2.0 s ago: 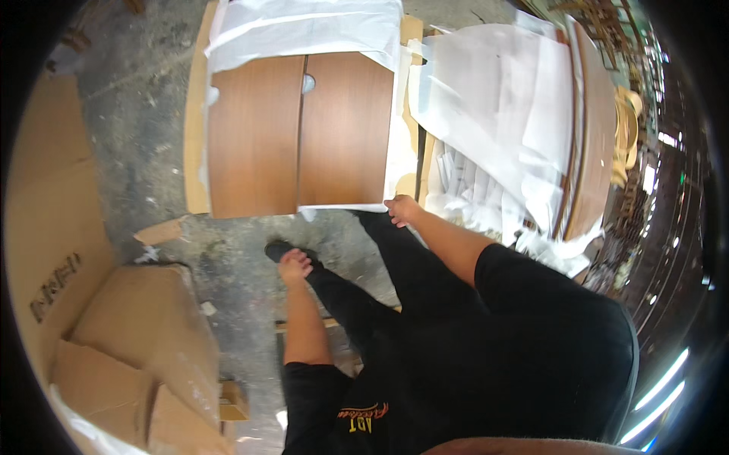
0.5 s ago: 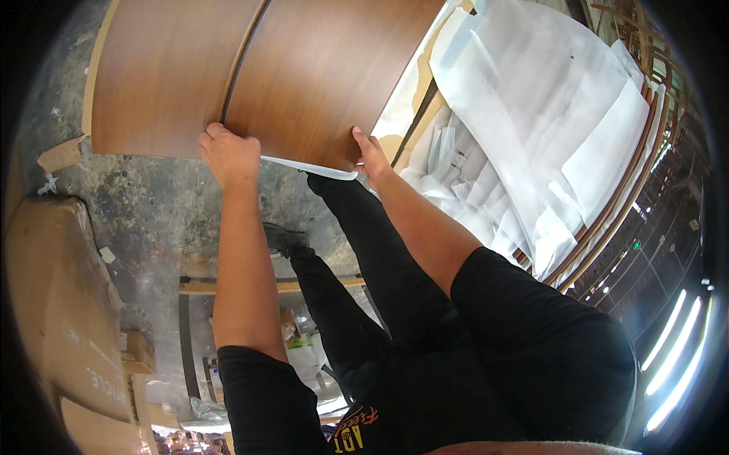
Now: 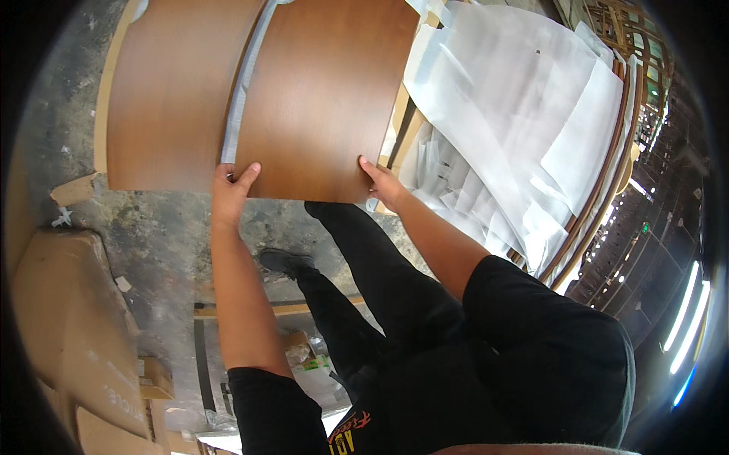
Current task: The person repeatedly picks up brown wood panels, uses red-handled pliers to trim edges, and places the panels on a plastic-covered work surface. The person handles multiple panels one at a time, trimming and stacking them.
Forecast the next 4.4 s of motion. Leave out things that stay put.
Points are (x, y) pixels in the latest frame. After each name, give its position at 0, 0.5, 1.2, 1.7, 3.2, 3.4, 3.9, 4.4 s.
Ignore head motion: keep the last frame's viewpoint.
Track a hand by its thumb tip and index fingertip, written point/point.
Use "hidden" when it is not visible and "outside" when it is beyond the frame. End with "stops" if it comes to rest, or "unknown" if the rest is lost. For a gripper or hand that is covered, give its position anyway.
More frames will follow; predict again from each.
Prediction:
brown wood panel with notch: (322, 97) (381, 94) (408, 383) (363, 442) outside outside outside (334, 436)
red-handled pliers: hidden (292, 433) (292, 433) (292, 433) (311, 452) outside outside outside
left hand: (256, 164)/(246, 172) (370, 236)/(344, 221) outside (463, 405)/(458, 411) outside outside outside/(354, 451) (354, 442)/(341, 441)
right hand: (363, 156)/(358, 165) (431, 39)/(410, 46) (300, 260)/(293, 272) (274, 418)/(278, 413) (314, 451)/(303, 448) outside outside outside

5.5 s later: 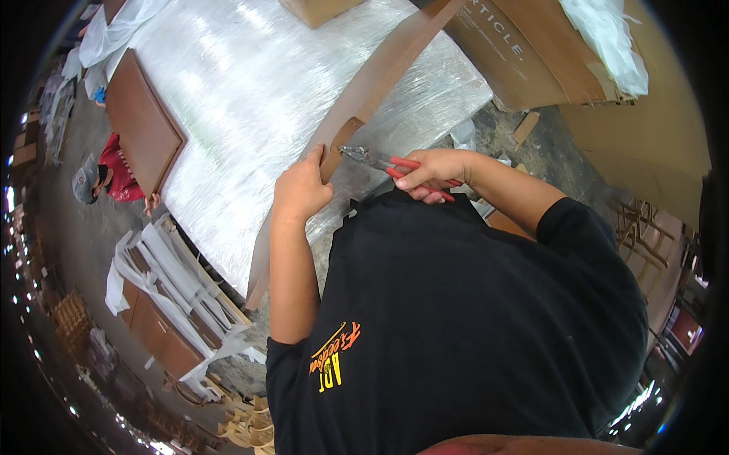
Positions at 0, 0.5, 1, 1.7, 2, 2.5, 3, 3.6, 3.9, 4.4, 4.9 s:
brown wood panel with notch: (336, 131) (336, 116) (324, 114) (309, 104) (307, 103) (312, 111) (315, 106) stops
red-handled pliers: (393, 168) (421, 122) outside (368, 1) (382, 108) (363, 132) (367, 129) (363, 136) (365, 139) (366, 134) (362, 133)
left hand: (320, 186)/(319, 149) (306, 187)/(309, 147) (312, 154)/(294, 141) (294, 135)/(281, 142) (285, 123)/(275, 143) (304, 127)/(294, 133) (307, 125)/(297, 132) (309, 126)/(299, 131) (314, 128)/(301, 132) (312, 131)/(300, 137) (312, 136)/(299, 132)
right hand: (397, 185)/(409, 188) (431, 140)/(447, 144) outside outside/(355, 16) (384, 123)/(384, 127) (368, 151)/(365, 143) (364, 141)/(367, 143) (355, 135)/(367, 159) (363, 131)/(367, 161) (372, 129)/(385, 151) (362, 150)/(380, 156)

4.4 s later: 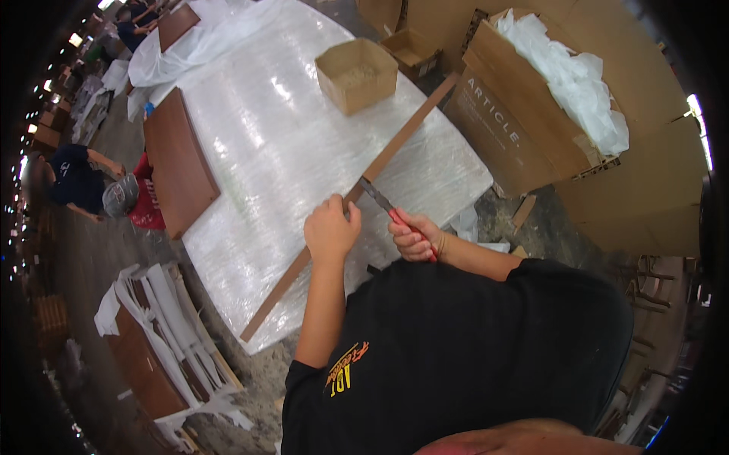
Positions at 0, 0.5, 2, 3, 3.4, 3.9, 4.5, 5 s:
red-handled pliers: (392, 213) (389, 212) (408, 224) (403, 217) (401, 216) (390, 229) (394, 86) (353, 65)
left hand: (350, 205)/(339, 209) (349, 209)/(339, 205) (358, 218)/(347, 218) (359, 216)/(349, 213) (355, 216)/(345, 214) (351, 215)/(339, 214) (355, 214)/(342, 215) (350, 209)/(337, 200)
right hand: (396, 210)/(407, 228) (390, 225)/(403, 231) (405, 238)/(399, 232) (402, 224)/(400, 231) (395, 221)/(400, 234) (394, 221)/(394, 243) (390, 74)/(384, 89) (345, 53)/(343, 60)

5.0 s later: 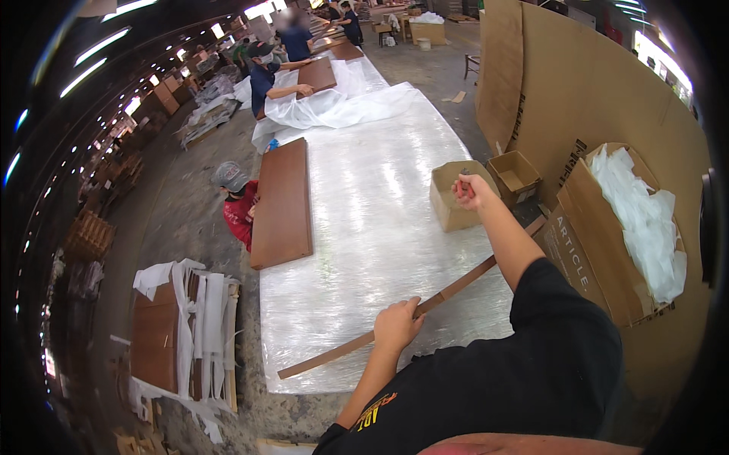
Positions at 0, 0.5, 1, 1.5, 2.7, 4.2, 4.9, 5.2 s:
brown wood panel with notch: (427, 305) (424, 296) (421, 299) (423, 292) (371, 220) (353, 209) (345, 190) (355, 195)
red-handled pliers: (464, 188) (465, 339) (467, 327) (472, 330) stops
left hand: (423, 315)/(415, 304) (424, 302)/(411, 292) (458, 277)/(450, 268) (460, 269)/(451, 259) (334, 306)/(328, 309) (313, 327)/(296, 326) stops
right hand: (459, 175)/(457, 181) (475, 352)/(477, 343) (473, 337)/(476, 324) (486, 308)/(487, 307) (416, 226)/(413, 229) (359, 250)/(367, 227) (368, 258)/(370, 241) (394, 353)/(397, 347)

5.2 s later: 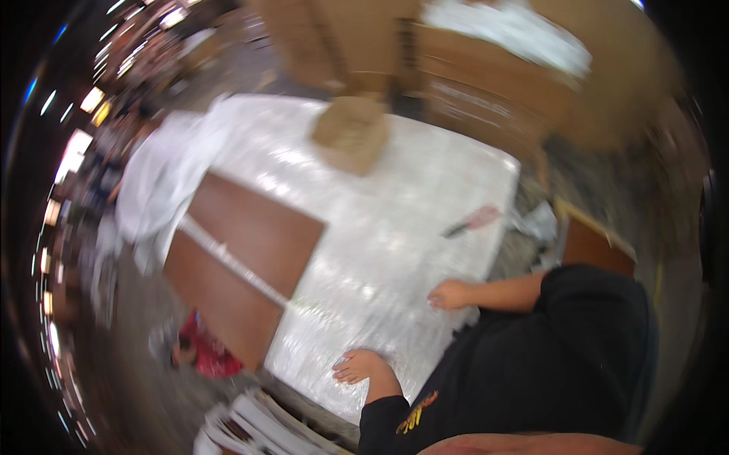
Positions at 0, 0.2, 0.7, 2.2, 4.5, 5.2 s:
brown wood panel with notch: (595, 248) (595, 248) (595, 248) (583, 262) (405, 240) (402, 255)
red-handled pliers: (472, 222) (472, 222) (472, 222) hidden (463, 225) (443, 245)
left hand: (345, 356)/(333, 369) (352, 327)/(336, 327) (511, 231)/(510, 231) (578, 226)/(573, 224) (401, 281)/(383, 292) (400, 264)/(383, 278)
right hand: (432, 304)/(428, 298) (492, 281)/(494, 282) (547, 314)/(542, 317) (587, 282)/(574, 280) (473, 227)/(470, 220) (446, 256)/(451, 250)

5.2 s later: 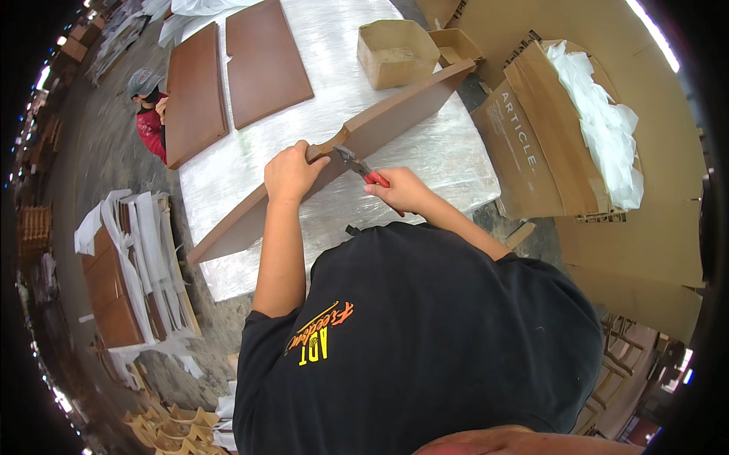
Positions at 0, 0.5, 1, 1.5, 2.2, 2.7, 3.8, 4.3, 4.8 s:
red-handled pliers: (368, 174) (363, 161) (356, 154) (355, 156) (365, 172) (374, 175) (360, 171) (362, 168) (371, 175)
right hand: (366, 189)/(374, 190) (370, 173)/(375, 170) (369, 165)/(370, 156) (371, 163)/(371, 157) (355, 187)/(372, 186) (370, 186)/(377, 189) (372, 178)/(371, 174) (360, 183)/(375, 181) (363, 185)/(377, 189)

